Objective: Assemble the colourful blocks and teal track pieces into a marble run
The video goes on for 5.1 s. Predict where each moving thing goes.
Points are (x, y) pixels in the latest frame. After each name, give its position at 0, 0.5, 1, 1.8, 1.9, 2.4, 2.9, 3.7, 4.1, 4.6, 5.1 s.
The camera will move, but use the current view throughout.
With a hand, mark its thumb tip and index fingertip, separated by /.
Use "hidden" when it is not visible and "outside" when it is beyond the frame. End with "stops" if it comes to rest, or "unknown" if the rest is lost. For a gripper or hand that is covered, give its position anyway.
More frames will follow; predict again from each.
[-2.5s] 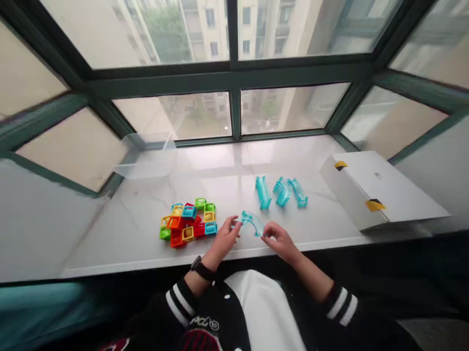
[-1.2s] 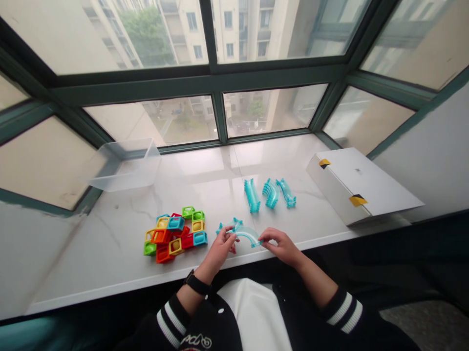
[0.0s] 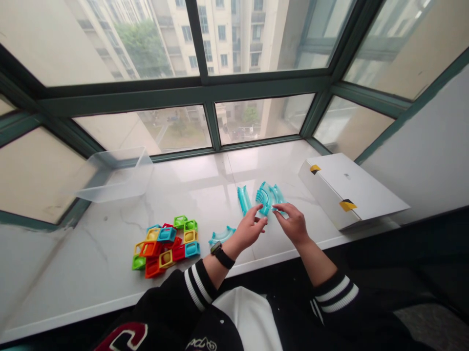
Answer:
teal curved track piece: (221, 237) (221, 237) (221, 237) (221, 237) (221, 237) (221, 237) (221, 237) (232, 246) (233, 243) (228, 244) (226, 244)
left hand: (268, 219)/(265, 205) (270, 214)/(264, 200) (271, 214)/(264, 201) (272, 216)/(265, 201) (272, 216)/(265, 201) (215, 230)/(217, 222) (219, 244)/(224, 233) (236, 253)/(235, 243) (232, 244)/(229, 244) (225, 242)/(222, 238) (221, 241)/(218, 236)
right hand: (276, 210)/(273, 207) (273, 206)/(270, 203) (271, 206)/(268, 203) (271, 207)/(268, 202) (271, 207)/(267, 201) (276, 228)/(272, 225) (249, 250)/(244, 248) (244, 258)/(238, 242) (247, 251)/(241, 240) (247, 252)/(238, 244) (244, 251)/(238, 247)

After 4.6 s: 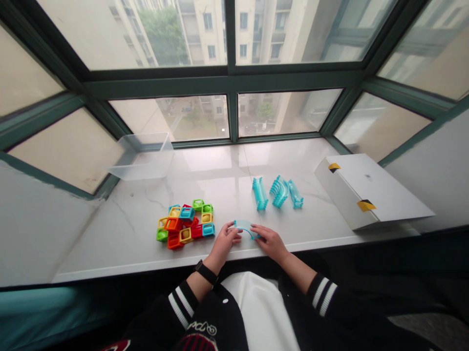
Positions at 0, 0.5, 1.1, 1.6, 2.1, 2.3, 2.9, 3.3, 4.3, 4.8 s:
teal curved track piece: (245, 226) (243, 227) (249, 224) (282, 191) (284, 188) (284, 188) stops
left hand: (239, 226)/(235, 223) (236, 225)/(232, 221) (239, 224)/(236, 214) (270, 207)/(268, 193) (285, 203)/(284, 190) (285, 202)/(282, 190) (284, 201)/(281, 189) (284, 201)/(281, 189) (261, 200)/(260, 189) (213, 235)/(214, 229)
right hand: (258, 238)/(250, 230) (257, 237)/(251, 232) (261, 236)/(255, 234) (288, 206)/(285, 203) (291, 195)/(288, 193) (290, 195)/(286, 192) (288, 194)/(285, 191) (287, 195)/(284, 192) (294, 202)/(292, 196) (273, 228)/(271, 230)

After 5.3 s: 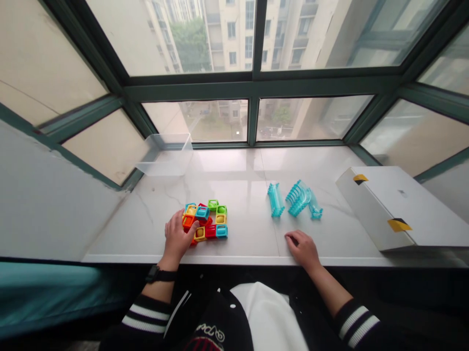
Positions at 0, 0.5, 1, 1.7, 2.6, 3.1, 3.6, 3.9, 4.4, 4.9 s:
cluster of colourful blocks: (202, 221) (202, 222) (202, 223) (219, 226) (237, 232) stops
blue cube block: (202, 213) (206, 212) (208, 212) (227, 217) (247, 227) (252, 227) (263, 233) (259, 233) (256, 235) (263, 235)
yellow cube block: (191, 211) (196, 210) (198, 209) (218, 212) (237, 220) stops
orange cube block: (188, 221) (192, 220) (193, 219) (213, 222) (233, 229) stops
left hand: (195, 221)/(184, 209) (199, 217)/(192, 207) (200, 215)/(194, 213) (219, 219)/(213, 215) (240, 230)/(234, 220) (238, 229)/(233, 221) (238, 229)/(232, 220) (236, 231)/(236, 221) (251, 233)/(252, 229) (260, 235)/(260, 230)
right hand: (289, 237)/(286, 238) (289, 237)/(286, 238) (289, 237)/(287, 238) (288, 237)/(287, 238) (261, 237)/(260, 225) (255, 232)/(255, 223) (267, 237)/(266, 226) (261, 238)/(262, 225) (258, 241)/(259, 222) (262, 242)/(262, 222)

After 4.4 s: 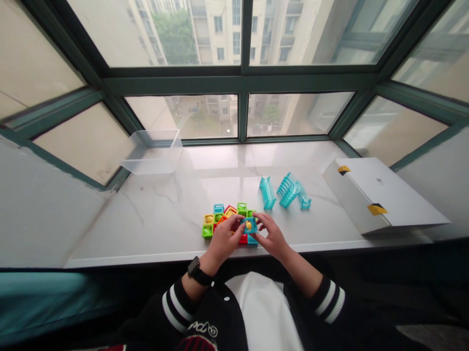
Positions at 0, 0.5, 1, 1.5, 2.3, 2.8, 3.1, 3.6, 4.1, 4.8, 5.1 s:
blue cube block: (250, 226) (257, 225) (293, 216) stops
yellow cube block: (231, 214) (231, 214) (231, 214) (231, 214) (231, 214) (232, 215) (236, 218) (249, 229) (251, 225) (252, 225) (247, 228)
orange cube block: (223, 220) (223, 220) (223, 220) (223, 220) (224, 223) (224, 224) (224, 228) (233, 232) (224, 226) (223, 227) (220, 223)
left hand: (244, 224)/(246, 221) (253, 226)/(253, 221) (224, 219)/(222, 211) (218, 221)/(217, 214) (228, 227)/(221, 213) (229, 225)/(226, 215) (231, 230)/(229, 217) (237, 239)/(239, 222) (230, 228)/(227, 214) (232, 227)/(231, 217) (249, 237)/(244, 222)
right hand: (252, 233)/(252, 214) (256, 233)/(255, 214) (290, 222)/(295, 209) (289, 220)/(294, 209) (289, 220)/(294, 209) (291, 224)/(288, 219) (262, 229)/(259, 215) (255, 237)/(254, 223) (258, 223)/(255, 222) (260, 223)/(258, 223) (255, 229)/(253, 228)

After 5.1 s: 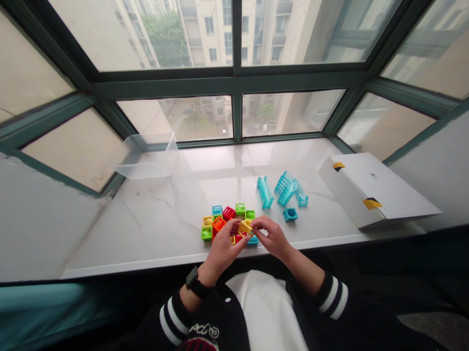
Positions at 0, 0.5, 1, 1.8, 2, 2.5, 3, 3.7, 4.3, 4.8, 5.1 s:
yellow cube block: (246, 228) (247, 228) (266, 216) stops
left hand: (249, 238)/(243, 222) (242, 228)/(241, 225) (245, 233)/(244, 223) (244, 234)/(246, 230) (244, 234)/(246, 230) (244, 234)/(245, 229) (241, 235)/(245, 230) (236, 239)/(244, 230) (218, 227)/(214, 215) (219, 228)/(216, 218) (216, 223)/(215, 214)
right hand: (254, 229)/(251, 229) (251, 234)/(247, 220) (269, 220)/(267, 207) (274, 220)/(267, 209) (275, 219)/(268, 208) (266, 228)/(263, 215) (268, 227)/(264, 214) (268, 225)/(264, 215) (255, 241)/(249, 232) (251, 241)/(245, 231) (250, 241)/(244, 232)

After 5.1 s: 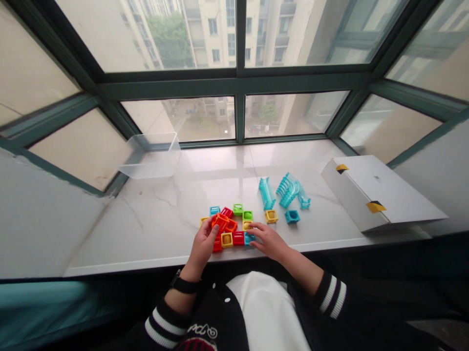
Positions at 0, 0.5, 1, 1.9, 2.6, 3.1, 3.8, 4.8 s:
orange cube block: (219, 223) (241, 229) (246, 228) (300, 230) (298, 232) stops
left hand: (217, 225)/(216, 215) (239, 235)/(236, 220) (247, 237)/(243, 222) (228, 225)/(227, 218) (228, 228)/(227, 222) (228, 228)/(227, 223) (228, 229)/(228, 223) (240, 235)/(250, 226)
right hand: (252, 243)/(245, 233) (248, 237)/(244, 221) (250, 236)/(247, 218) (301, 236)/(298, 223) (298, 239)/(295, 226) (297, 239)/(295, 226) (301, 230)/(299, 218) (255, 246)/(249, 234)

